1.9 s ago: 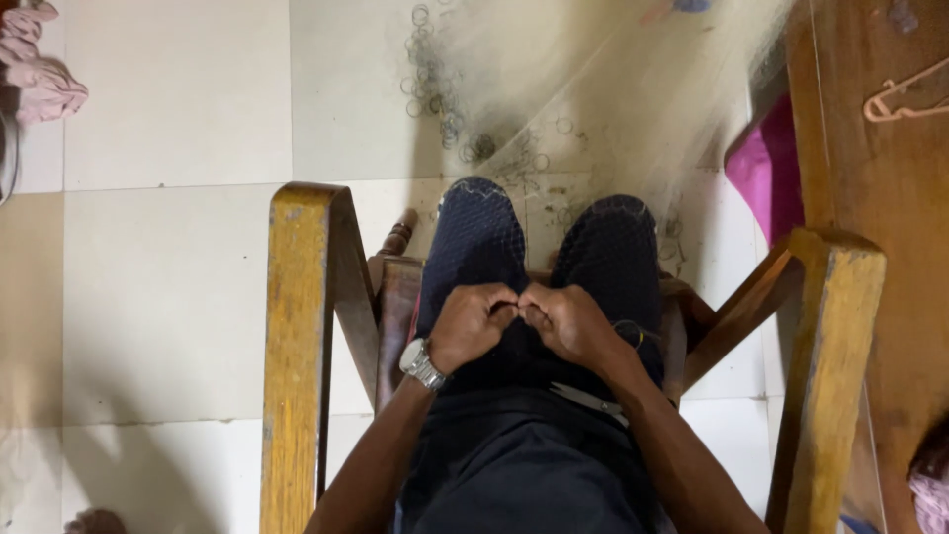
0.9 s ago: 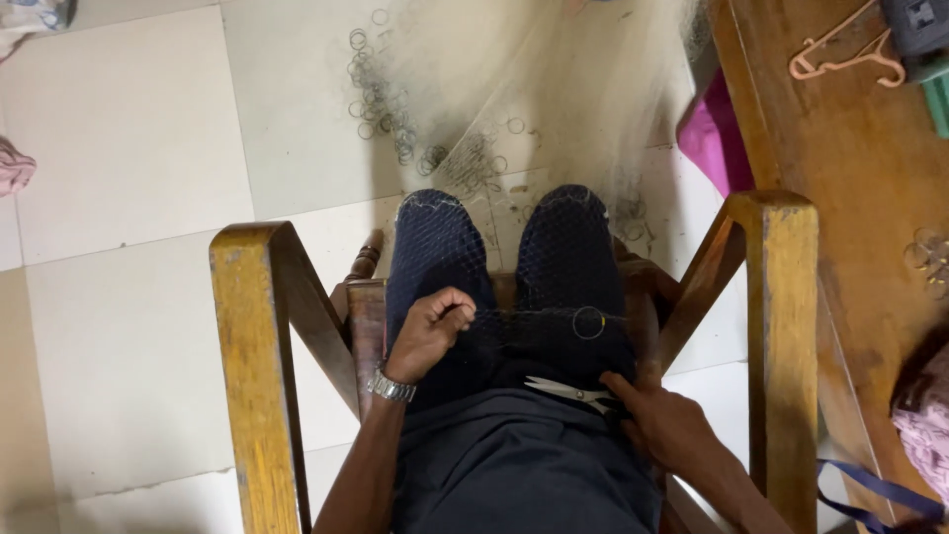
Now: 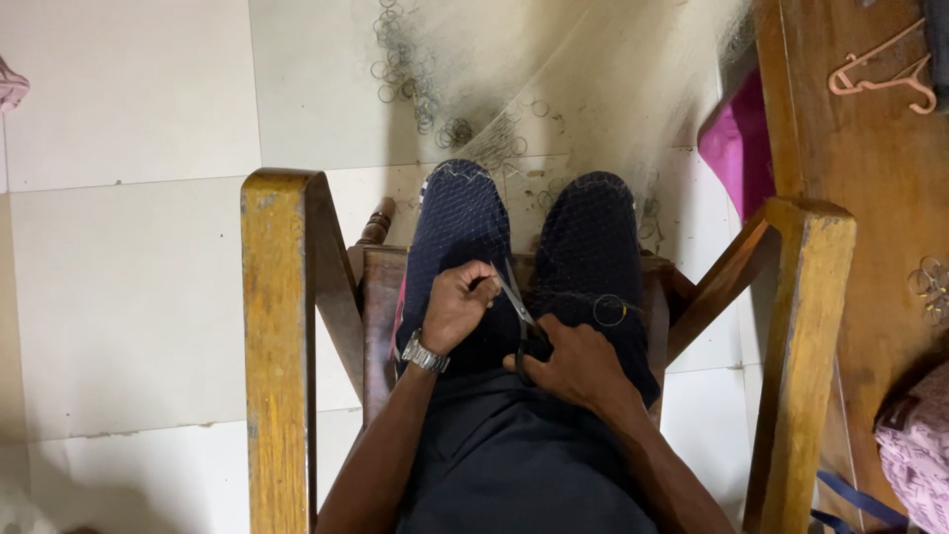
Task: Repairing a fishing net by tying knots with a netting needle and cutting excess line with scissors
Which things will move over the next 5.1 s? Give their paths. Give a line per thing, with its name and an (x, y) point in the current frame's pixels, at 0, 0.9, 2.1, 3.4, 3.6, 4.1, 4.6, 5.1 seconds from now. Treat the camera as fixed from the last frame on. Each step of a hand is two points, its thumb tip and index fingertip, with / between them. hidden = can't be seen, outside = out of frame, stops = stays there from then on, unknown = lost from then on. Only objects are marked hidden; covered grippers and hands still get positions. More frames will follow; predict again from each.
metal scissors with black handles: (523, 319) (557, 318) (524, 322) (524, 322) (530, 324) (523, 318) (525, 320) (540, 325)
left hand: (495, 282)/(501, 283) (492, 279)/(497, 281) (491, 281)/(479, 269) stops
right hand: (522, 358)/(538, 337) (540, 357)/(546, 326) (529, 358)/(537, 339) (524, 367)/(544, 336) (527, 373)/(552, 340) (520, 362)/(544, 331) (526, 365)/(542, 334) (542, 367)/(550, 336)

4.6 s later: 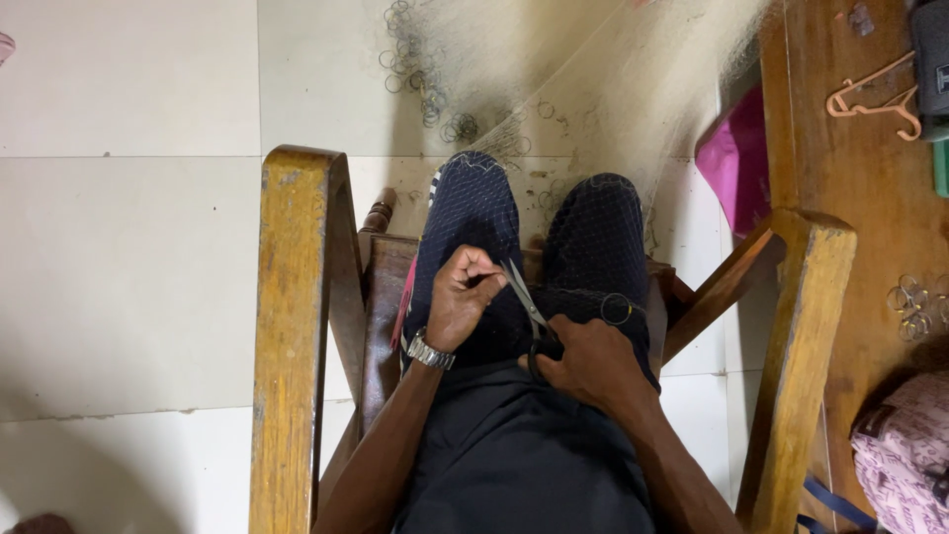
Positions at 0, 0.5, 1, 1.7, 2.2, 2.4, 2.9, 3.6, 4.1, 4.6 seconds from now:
metal scissors with black handles: (534, 314) (552, 319) (586, 333) (548, 388) (643, 292) (652, 313) (590, 398) (569, 391) stops
translucent fishing net: (575, 111) (577, 112) (589, 123) (620, 132) (589, 147) (570, 137) (563, 143) (596, 142) (569, 122) (582, 117)
left hand: (503, 275)/(491, 265) (503, 275)/(489, 267) (505, 278)/(502, 270) (521, 332)/(523, 323) (500, 332)/(509, 346) (506, 326)/(515, 341) (500, 315)/(510, 328) (508, 321)/(518, 332) (504, 327)/(508, 333) (493, 326)/(498, 319)
right hand: (536, 358)/(550, 329) (555, 360)/(562, 330) (583, 376)/(579, 321) (555, 435)/(553, 360) (614, 330)/(627, 299) (629, 352)/(637, 328) (643, 426)/(613, 383) (605, 342)/(608, 300) (568, 351)/(569, 313) (571, 345)/(574, 310)

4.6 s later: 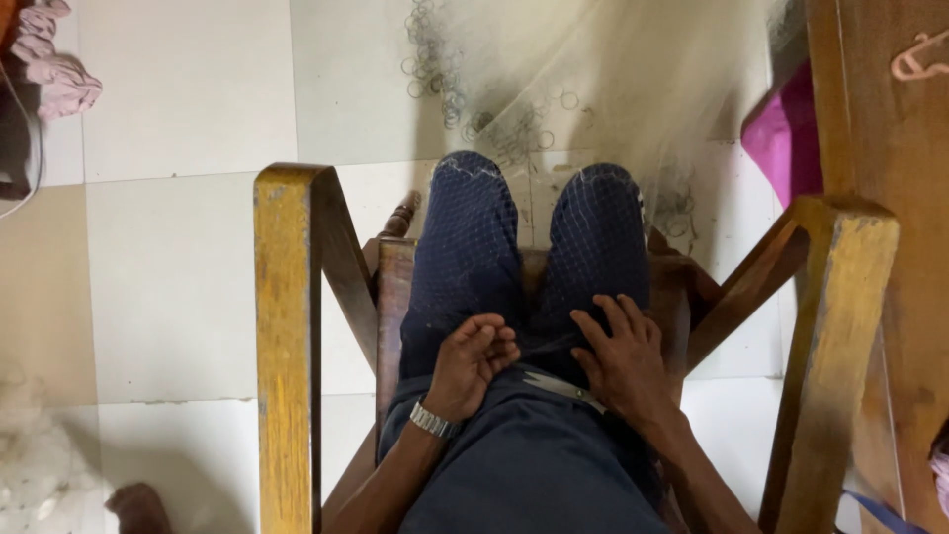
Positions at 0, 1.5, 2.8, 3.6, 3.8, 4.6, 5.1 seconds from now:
metal scissors with black handles: (575, 393) (575, 393) (575, 393) (575, 384) (580, 386) (699, 322) (660, 329)
pink netting needle: (411, 298) (411, 298) (411, 298) (411, 298) (418, 288) (383, 298) (404, 294)
translucent fishing net: (575, 111) (563, 147) (567, 148) (581, 113) stops
left hand: (493, 327)/(500, 321) (487, 328)/(494, 323) (491, 327)/(498, 323) (386, 294)/(389, 285) (406, 318)/(403, 310) (394, 322)/(384, 323) (398, 326)/(390, 326)
right hand: (573, 348)/(576, 311) (573, 347)/(567, 319) (553, 344)/(551, 328) (587, 399)/(592, 370) (589, 400)/(592, 375) (689, 343)/(697, 346) (656, 352)/(665, 339)

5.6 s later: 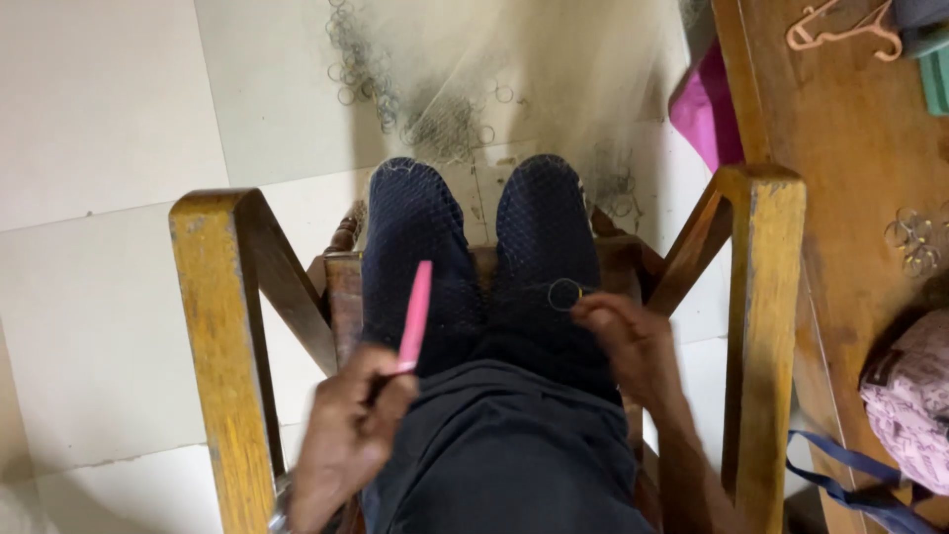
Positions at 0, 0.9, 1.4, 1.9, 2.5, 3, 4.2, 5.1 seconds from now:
pink netting needle: (414, 323) (607, 285) (539, 341) (540, 351) (545, 359) (537, 362) (532, 262) (402, 389)
translucent fishing net: (512, 104) (504, 126) (501, 128) (493, 124) (488, 125) (510, 111) (545, 95) (543, 104)
left hand: (411, 383)/(403, 390) (490, 258)/(472, 241) (476, 305)/(465, 291) (481, 300)/(471, 283) (501, 282)/(480, 258) (495, 298)/(479, 280) (488, 299)/(480, 276) (478, 295)/(480, 273)
right hand: (592, 312)/(579, 308) (602, 293)/(597, 274) (517, 343)/(508, 329) (509, 350)/(504, 343) (513, 362)/(514, 362) (516, 368)/(512, 361) (513, 269)/(512, 264) (406, 378)/(391, 373)

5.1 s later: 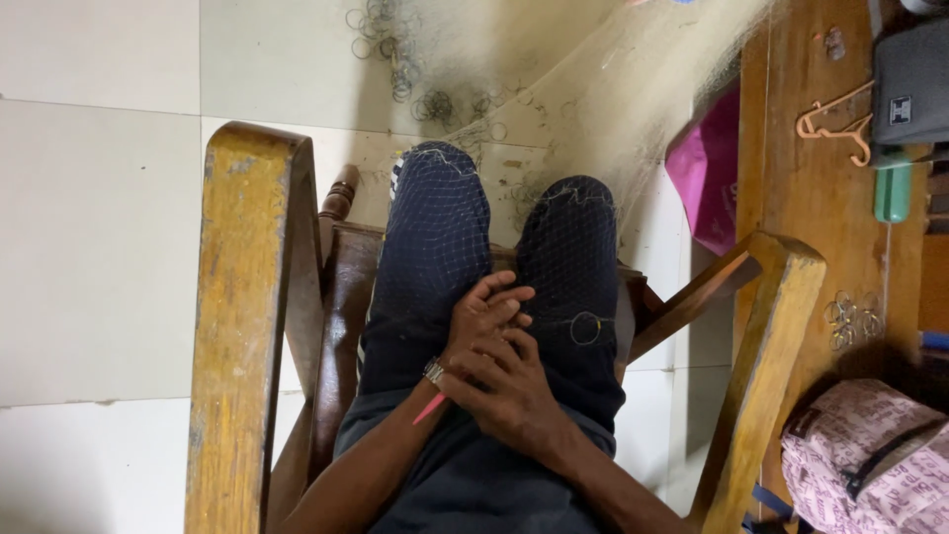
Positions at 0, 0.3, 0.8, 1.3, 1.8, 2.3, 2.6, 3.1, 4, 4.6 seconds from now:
pink netting needle: (448, 393) (440, 387) (389, 407) (381, 413) (388, 409) (584, 299) (570, 295) (557, 306) (498, 282) (417, 374)
right hand: (458, 383)/(437, 374) (459, 373)/(435, 360) (408, 404)/(377, 394) (399, 409)/(375, 402) (396, 404)/(384, 393) (589, 298)/(569, 295) (582, 300)/(561, 292) (565, 304)/(550, 303) (495, 287)/(493, 281) (448, 376)/(433, 344)

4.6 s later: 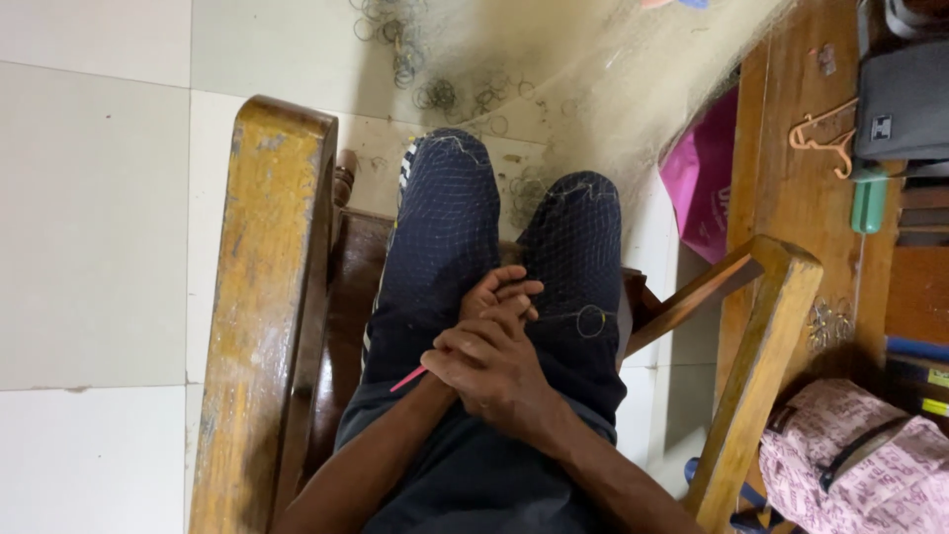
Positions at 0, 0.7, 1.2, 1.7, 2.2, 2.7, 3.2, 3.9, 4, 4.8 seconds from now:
pink netting needle: (430, 363) (402, 374) (375, 382) (362, 392) (344, 399) (359, 380) (495, 242) (577, 304) (575, 308) (517, 287)
right hand: (461, 367)/(446, 334) (462, 335)/(472, 324) (462, 336)/(472, 333) (372, 383)/(353, 396) (339, 395)/(318, 408) (347, 389)/(322, 393) (471, 259)/(452, 245) (585, 306)/(575, 296) (583, 310)/(573, 300) (515, 295)/(515, 280)

